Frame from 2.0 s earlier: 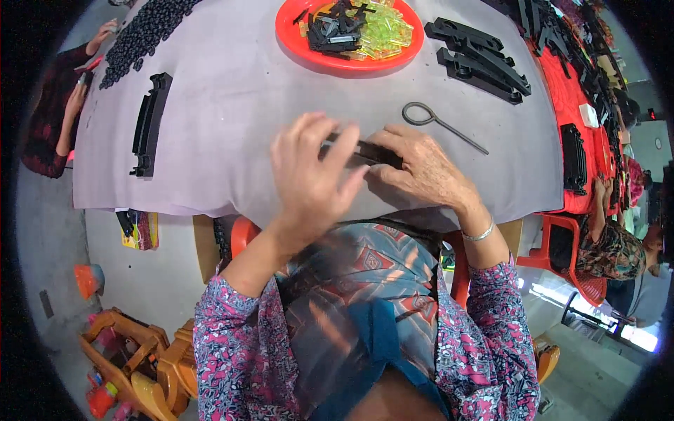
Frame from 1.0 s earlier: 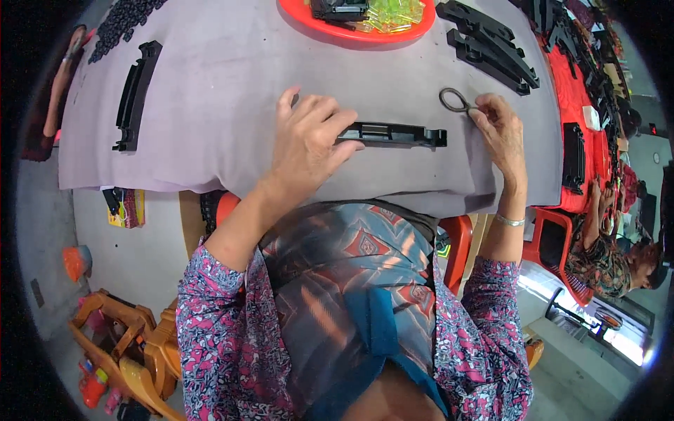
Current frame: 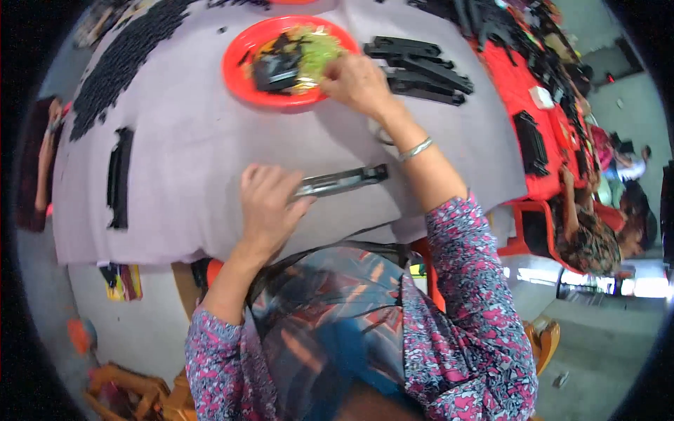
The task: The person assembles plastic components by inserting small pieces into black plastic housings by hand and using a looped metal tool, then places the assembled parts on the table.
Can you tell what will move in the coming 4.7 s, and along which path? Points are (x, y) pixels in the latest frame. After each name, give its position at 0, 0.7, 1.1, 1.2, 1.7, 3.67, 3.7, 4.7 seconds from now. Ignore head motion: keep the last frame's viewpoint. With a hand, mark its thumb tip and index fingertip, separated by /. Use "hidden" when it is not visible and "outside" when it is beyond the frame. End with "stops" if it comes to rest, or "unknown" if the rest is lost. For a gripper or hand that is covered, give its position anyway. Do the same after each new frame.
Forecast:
long black plastic housing: (326, 184) (310, 180) (308, 177) (308, 176) (308, 175) (317, 175) stops
small translucent green vial: (322, 81) (344, 139) (343, 140) (342, 138) (338, 138) (344, 142) stops
left hand: (310, 198)/(299, 180) (284, 195)/(276, 167) (280, 191)/(270, 165) (280, 191)/(270, 165) (279, 188)/(271, 165) (291, 195)/(280, 171) (291, 196)/(279, 172) (296, 193)/(285, 171)
right hand: (324, 84)/(330, 79) (349, 147)/(353, 143) (344, 145)/(351, 142) (345, 146)/(349, 142) (341, 146)/(344, 141) (349, 144)/(348, 140) stops

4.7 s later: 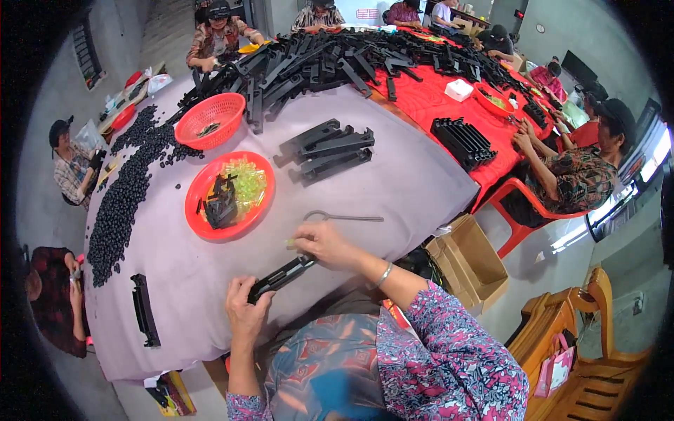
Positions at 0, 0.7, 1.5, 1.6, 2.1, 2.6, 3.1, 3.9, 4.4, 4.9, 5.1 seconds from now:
long black plastic housing: (281, 277) (279, 277) (282, 276) (281, 277) (282, 279) (299, 258) (310, 254) (281, 285) (283, 284) stops
small translucent green vial: (291, 244) (289, 243) (292, 245) (290, 246) (295, 246) (313, 225) (321, 223) (285, 279) stops
left hand: (270, 294)/(255, 281) (268, 296)/(253, 282) (270, 295)/(255, 283) (269, 296)/(255, 283) (273, 296)/(258, 284) (285, 279)/(270, 269) (288, 278)/(279, 269) (284, 294)/(273, 281) (282, 286)/(277, 273) (284, 283)/(284, 270) (284, 283)/(285, 271)
right hand: (295, 244)/(294, 243) (295, 244)/(296, 243) (298, 246)/(297, 243) (296, 246)/(295, 243) (300, 245)/(299, 243) (318, 222)/(315, 221) (322, 220)/(319, 216) (298, 279)/(293, 274) (293, 275)/(293, 274) (291, 276)/(291, 272) (295, 275)/(296, 269)

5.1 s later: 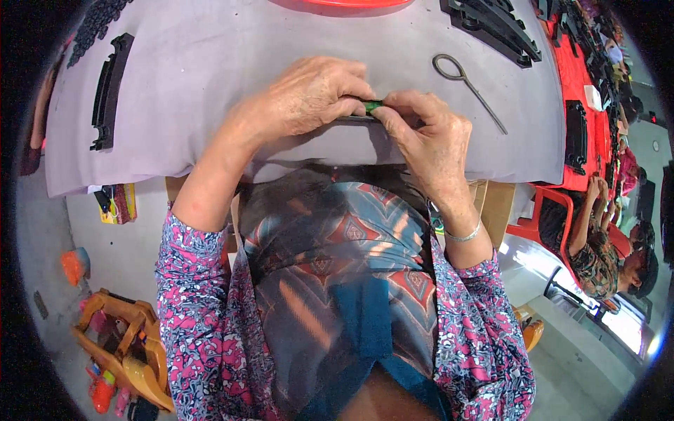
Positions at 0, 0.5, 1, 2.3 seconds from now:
left hand: (357, 110)/(367, 96) (357, 106)/(362, 94) (330, 113)/(344, 71) (319, 127)/(320, 94)
right hand: (384, 112)/(390, 105) (377, 143)/(375, 115) (378, 135)/(376, 110) (420, 108)/(432, 92)

